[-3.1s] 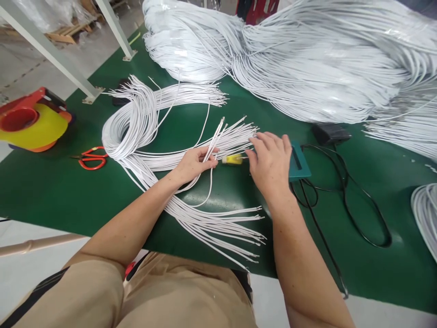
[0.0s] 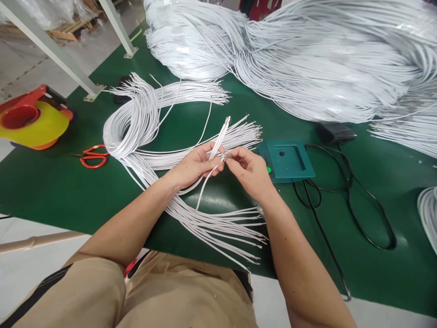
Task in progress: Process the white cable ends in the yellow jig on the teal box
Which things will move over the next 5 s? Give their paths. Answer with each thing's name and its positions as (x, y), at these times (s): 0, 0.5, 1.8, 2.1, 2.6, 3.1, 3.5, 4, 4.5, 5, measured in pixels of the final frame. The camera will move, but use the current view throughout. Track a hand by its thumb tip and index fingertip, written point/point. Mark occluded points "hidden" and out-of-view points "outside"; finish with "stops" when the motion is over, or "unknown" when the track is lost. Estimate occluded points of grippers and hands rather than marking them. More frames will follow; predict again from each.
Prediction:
white cable: (203, 190) (205, 191) (204, 191) (207, 192) (208, 193) (207, 190) (206, 190) (203, 190) (204, 188) (223, 214)
left hand: (224, 159)/(223, 154) (225, 160)/(227, 153) (223, 158)/(222, 154) (222, 158)/(222, 154) (222, 159)/(222, 156) (222, 157)/(217, 152) (225, 159)/(214, 154) (227, 160)/(214, 156) (225, 158)/(224, 154) (228, 164)/(215, 159)
right hand: (227, 161)/(226, 163) (226, 159)/(225, 164) (243, 159)/(239, 159) (247, 157)/(241, 161) (254, 150)/(256, 139) (243, 151)/(240, 149) (231, 152)/(232, 164) (224, 158)/(225, 159) (244, 163)/(236, 174) (223, 156)/(225, 160)

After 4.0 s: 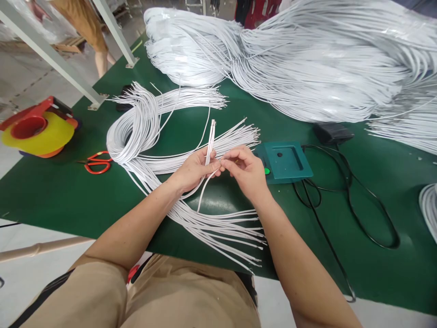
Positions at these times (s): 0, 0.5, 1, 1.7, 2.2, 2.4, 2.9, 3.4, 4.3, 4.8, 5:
white cable: (202, 191) (203, 189) (222, 206) stops
left hand: (225, 163)/(213, 159) (224, 161)/(222, 156) (226, 167)/(214, 162) (230, 168)/(213, 165) (226, 163)/(214, 161) (225, 163)/(225, 151) (224, 163)/(224, 153) (222, 164)/(221, 155) (224, 168)/(223, 160) (223, 168)/(224, 157) (224, 165)/(224, 155)
right hand: (222, 161)/(223, 161) (240, 165)/(234, 176) (221, 159)/(223, 163) (230, 152)/(224, 157) (229, 152)/(224, 156) (226, 154)/(224, 155) (230, 158)/(228, 162) (240, 162)/(237, 158) (257, 149)/(262, 135) (253, 149)/(253, 142) (237, 155)/(231, 157)

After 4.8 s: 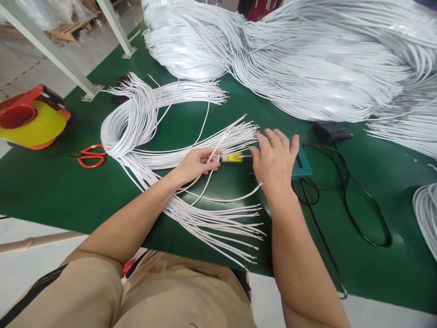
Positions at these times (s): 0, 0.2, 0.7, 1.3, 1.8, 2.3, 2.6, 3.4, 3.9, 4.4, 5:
right hand: (253, 146)/(253, 139) (236, 152)/(230, 154) (225, 152)/(225, 158) (225, 154)/(221, 156) (220, 156)/(221, 161) (221, 155)/(222, 160) (221, 154)/(221, 160) (233, 154)/(230, 155) (277, 141)/(271, 136) (214, 198)/(216, 196) (254, 171)/(252, 163)

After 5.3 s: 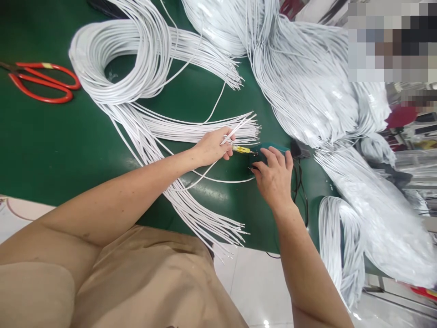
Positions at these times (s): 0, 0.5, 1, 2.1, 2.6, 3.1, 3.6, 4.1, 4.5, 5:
small bunch of white cables: (225, 140) (225, 141) (224, 139) (224, 140) (233, 139) (236, 136) (239, 147) stops
white cable: (220, 180) (220, 180) (220, 180) (220, 180) (220, 180) (242, 183) (226, 212) stops
white cable: (204, 173) (203, 174) (205, 168) (202, 170) (211, 175) (213, 165) hidden hidden hidden hidden
white cable: hidden hidden hidden hidden hidden hidden (227, 170) (228, 177) stops
left hand: (228, 147)/(233, 142) (229, 149)/(233, 143) (230, 148)/(230, 141) (230, 148)/(229, 142) (244, 148)/(237, 144) (242, 144)/(233, 149) (245, 160)/(235, 153) (251, 161)/(234, 150) (252, 158)/(235, 147) (251, 161)/(236, 150)
right hand: (255, 167)/(253, 167) (270, 148)/(263, 147) (248, 151)/(246, 151) (268, 148)/(273, 137) (213, 176)/(210, 180) (208, 182)/(202, 182) (265, 146)/(259, 150) (251, 148)/(247, 150) (252, 149)/(250, 159) (261, 146)/(253, 161)

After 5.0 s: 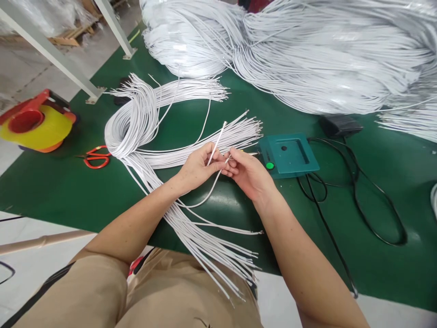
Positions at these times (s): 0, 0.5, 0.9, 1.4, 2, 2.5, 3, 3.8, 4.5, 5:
small bunch of white cables: (211, 157) (217, 155) (218, 152) (218, 153) (218, 156) (215, 153) (219, 152) (221, 156) (218, 154) (213, 153)
left hand: (231, 165)/(214, 159) (228, 161)/(230, 147) (224, 158)/(227, 151) (226, 160)/(225, 150) (224, 162)/(223, 154) (224, 159)/(220, 151) (226, 158)/(226, 150) (230, 162)/(227, 154) (227, 160)/(225, 152) (227, 157)/(220, 151)
right hand: (230, 147)/(235, 164) (227, 152)/(225, 156) (229, 156)/(225, 161) (248, 154)/(242, 157) (258, 146)/(261, 135) (261, 145)/(264, 132) (224, 158)/(221, 156) (230, 157)/(228, 164) (246, 157)/(243, 158) (235, 152)/(224, 149)

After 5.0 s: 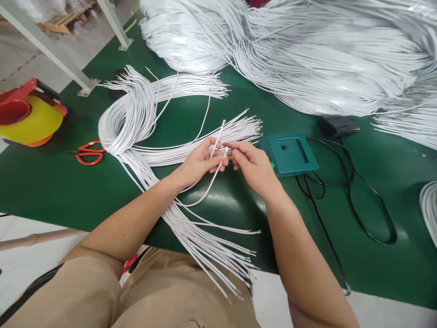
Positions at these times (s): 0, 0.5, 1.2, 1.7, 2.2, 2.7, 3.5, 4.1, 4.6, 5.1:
small bunch of white cables: (213, 151) (220, 153) (217, 152) (220, 152) (221, 153) (217, 152) (217, 155) (213, 151) (216, 149) (223, 158)
white cable: (209, 188) (211, 187) (211, 186) (211, 186) (211, 187) (209, 186) (209, 189) (208, 187) (204, 197) (219, 207)
left hand: (228, 156)/(220, 150) (228, 160)/(231, 145) (227, 159)/(227, 142) (229, 160)/(230, 143) (229, 160)/(230, 150) (228, 157)/(224, 150) (223, 159)/(224, 153) (223, 158)/(218, 151) (226, 156)/(223, 153) (229, 164)/(226, 170)
right hand: (235, 151)/(224, 148) (228, 154)/(227, 158) (238, 152)/(232, 148) (233, 153)/(230, 152) (236, 147)/(231, 154) (236, 154)/(232, 156) (248, 154)/(241, 157) (263, 142)/(269, 129) (200, 189)/(203, 189) (232, 148)/(234, 149)

